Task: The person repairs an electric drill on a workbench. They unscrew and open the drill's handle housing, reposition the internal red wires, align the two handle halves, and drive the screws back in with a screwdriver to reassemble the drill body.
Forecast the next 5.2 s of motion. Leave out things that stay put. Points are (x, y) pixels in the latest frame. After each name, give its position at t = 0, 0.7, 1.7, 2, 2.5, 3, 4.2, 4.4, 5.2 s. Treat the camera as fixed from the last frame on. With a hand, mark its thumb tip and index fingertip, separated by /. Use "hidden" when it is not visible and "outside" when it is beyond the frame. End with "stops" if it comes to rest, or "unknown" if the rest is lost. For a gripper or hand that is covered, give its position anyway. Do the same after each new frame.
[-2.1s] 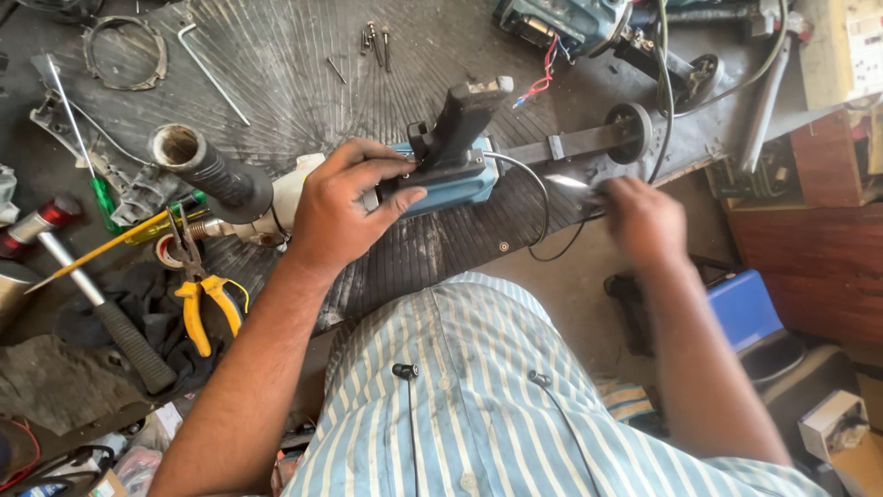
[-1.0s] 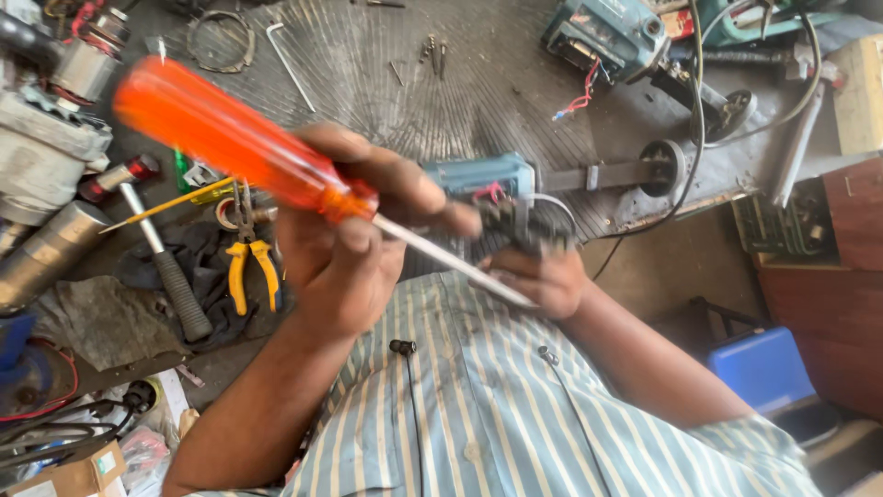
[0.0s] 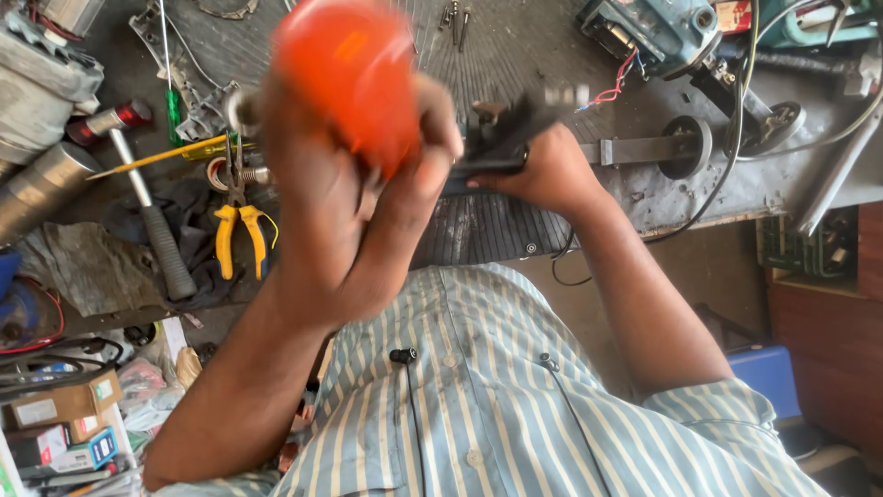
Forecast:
blue and grey electric drill: (462, 168) (447, 138) (432, 117) (433, 113) (435, 116) (434, 116) (431, 117) (428, 116) (430, 108)
orange-handled screwdriver: (356, 90) (429, 100) outside outside outside outside outside outside outside
left hand: (449, 158)/(384, 50) (445, 116)/(439, 68) outside outside outside outside unknown
right hand: (474, 189)/(485, 112) (508, 132)/(514, 92) (440, 168)/(463, 91) (439, 162)/(461, 92) (439, 166)/(457, 94) (437, 166)/(456, 95) (438, 164)/(456, 91) (434, 163)/(454, 88) (437, 155)/(459, 80)

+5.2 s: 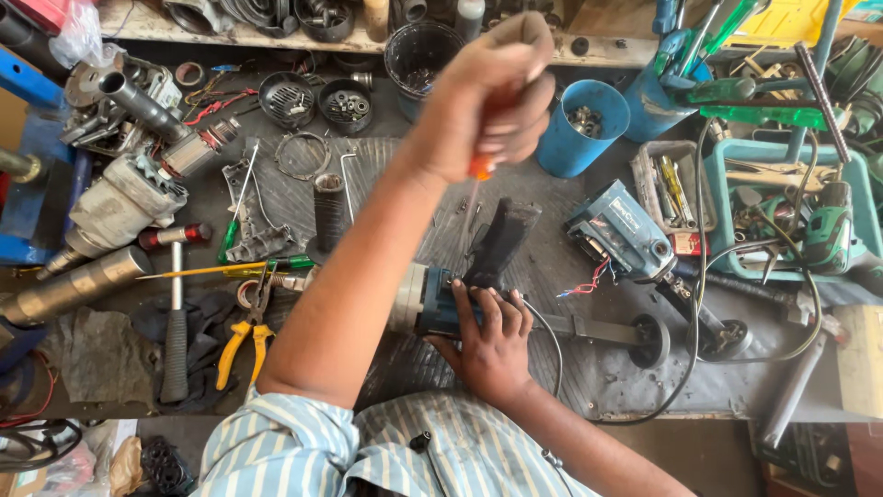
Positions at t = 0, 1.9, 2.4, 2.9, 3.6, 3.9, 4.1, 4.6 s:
blue and grey electric drill: (430, 301) (443, 321) (433, 311) (419, 336) (401, 382) (405, 391) (413, 342) (405, 305)
orange-handled screwdriver: (480, 168) hidden (498, 153) (287, 137) (287, 208) stops
right hand: (429, 338)/(457, 287) (427, 346)/(450, 292) (438, 353)/(471, 295) (525, 266)/(509, 238) outside outside (403, 492)/(437, 454) (418, 439)/(456, 422)

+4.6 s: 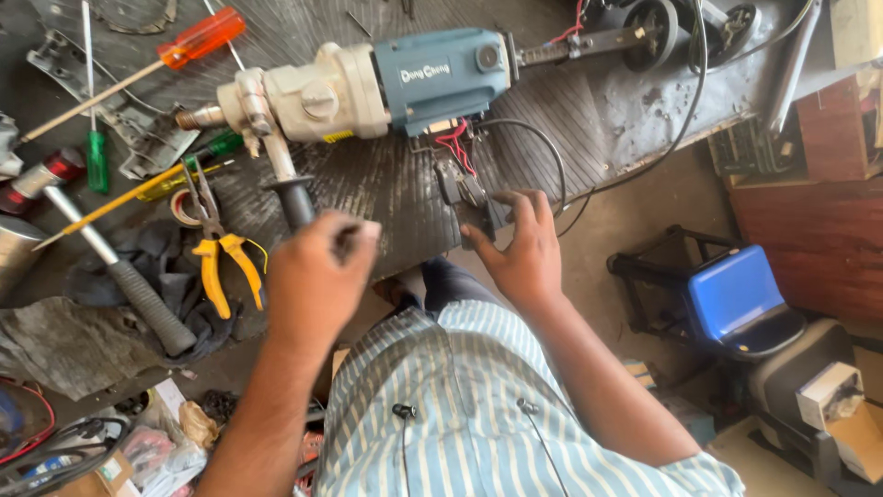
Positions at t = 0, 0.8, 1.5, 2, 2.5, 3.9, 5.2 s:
blue and grey electric drill: (389, 87) (416, 56) (413, 49) (412, 48) (407, 48) (400, 61) (405, 60)
left hand: (370, 231)/(355, 231) (459, 157)/(442, 149) (461, 153)/(443, 140) (458, 150)/(440, 152) (456, 150)/(443, 159) (454, 146)/(448, 159) (477, 163)/(466, 162)
right hand: (465, 230)/(497, 197) (486, 192)/(490, 161) (485, 187)/(490, 154) (484, 185)/(492, 156) (486, 184)/(488, 154) (471, 183)/(468, 167) (510, 139)/(518, 124)

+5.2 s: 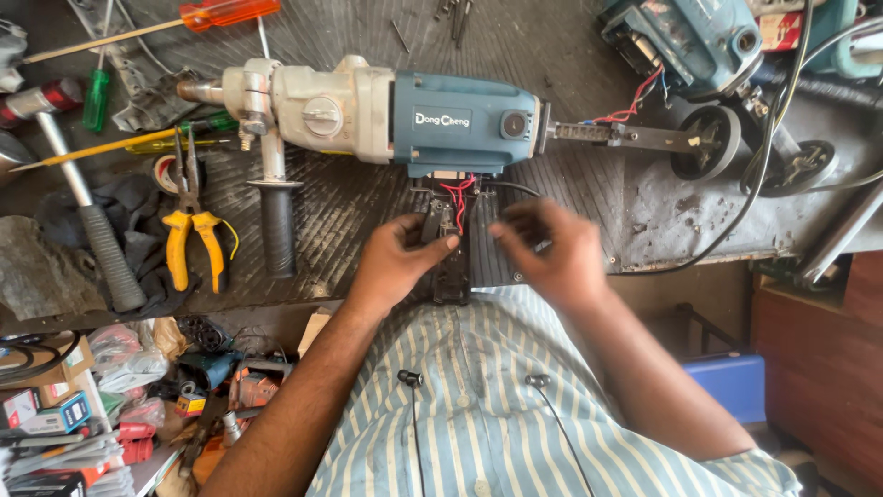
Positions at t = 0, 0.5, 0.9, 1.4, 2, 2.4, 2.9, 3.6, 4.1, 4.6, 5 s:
blue and grey electric drill: (403, 117) (388, 109) (367, 124) (367, 124) (406, 115) (416, 102) (396, 106) (353, 133) stops
black plastic drill handle half: (142, 76) (142, 76) (142, 76) (142, 76) (142, 76) (142, 76) (142, 76) (142, 76) (81, 62) outside outside
left hand: (455, 238)/(449, 228) (436, 231)/(430, 223) (136, 247)/(123, 226) (269, 262)/(269, 238) (453, 220)/(416, 182) (471, 220)/(441, 185) (460, 210)/(427, 174) (39, 100)/outside outside outside outside
right hand: (495, 229)/(511, 214) (479, 204)/(488, 198) (466, 277)/(475, 273) (506, 274)/(517, 272) (531, 227)/(537, 217) (523, 211)/(524, 201) (465, 234)/(463, 225) (388, 264)/(388, 257) (481, 304)/(488, 298) (465, 292)/(486, 270) (497, 223)/(508, 201)

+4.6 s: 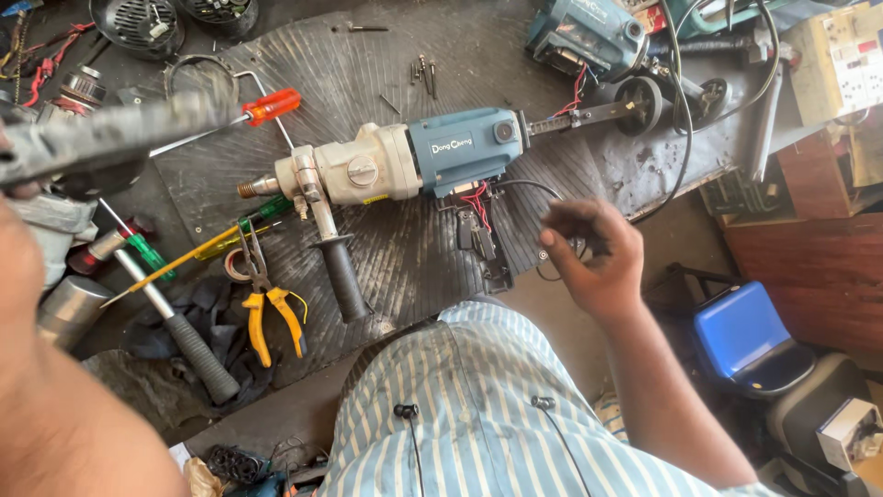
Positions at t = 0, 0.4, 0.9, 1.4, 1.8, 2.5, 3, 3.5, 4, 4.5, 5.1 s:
blue and grey electric drill: (418, 156) (418, 156) (450, 134) (457, 137) (459, 133) (441, 125) stops
black plastic drill handle half: (103, 138) (61, 151) (473, 306) (430, 298) (485, 267) (463, 249) (409, 277) stops
left hand: (67, 184)/(47, 176) (92, 187)/(73, 185) (516, 272)/(478, 235) (535, 219)/(490, 180) (532, 213)/(482, 179) (476, 217)/(440, 194) (509, 199)/(495, 195) (513, 204)/(501, 183) (520, 206)/(508, 210) (503, 191)/(484, 177) (514, 207)/(500, 187)
right hand: (545, 233)/(556, 208) (545, 179)/(549, 157) (504, 174)/(490, 91) (502, 177)/(491, 92) (508, 172)/(492, 88) (521, 184)/(507, 177) (512, 173)/(493, 180) (527, 171)/(507, 174) (516, 176)/(495, 183) (522, 178)/(498, 172) (524, 178)/(505, 174)

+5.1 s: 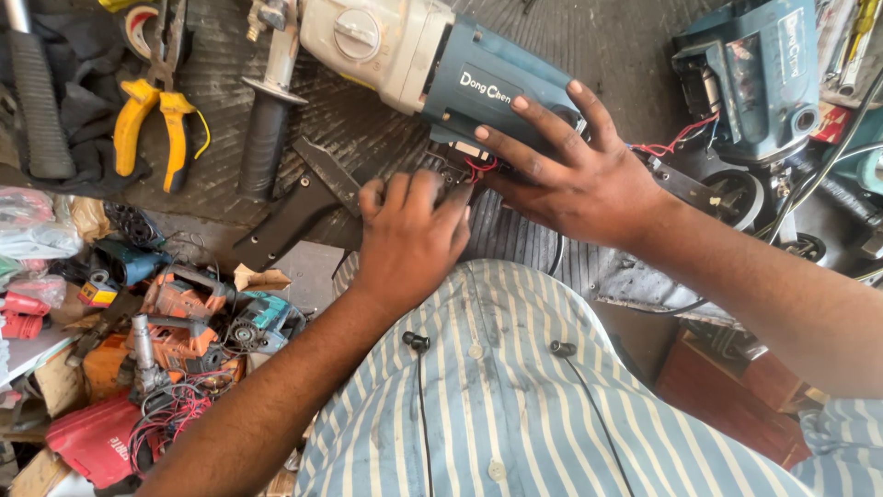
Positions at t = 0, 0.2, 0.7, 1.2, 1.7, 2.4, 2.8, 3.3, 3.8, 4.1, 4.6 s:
blue and grey electric drill: (450, 69) (450, 69) (449, 71) (459, 74) (474, 88) (458, 86) (461, 86) (467, 85) (456, 82) (439, 59) (425, 64)
left hand: (466, 221)/(467, 188) (472, 220)/(462, 193) (465, 203)/(461, 164) (462, 143)/(499, 97) (482, 165)/(517, 50) (483, 178)/(510, 82) (482, 171)/(506, 82) (466, 162)/(501, 76) (464, 155)/(494, 40) outside (231, 272)/(206, 227)
right hand: (505, 197)/(487, 176) (500, 202)/(482, 173) (502, 218)/(493, 183) (501, 213)/(504, 180) (498, 162)/(559, 74) (501, 170)/(541, 53) (502, 176)/(553, 58) (500, 169)/(563, 63) (500, 177)/(561, 42) (497, 169)/(550, 67) (441, 237)/(461, 218)

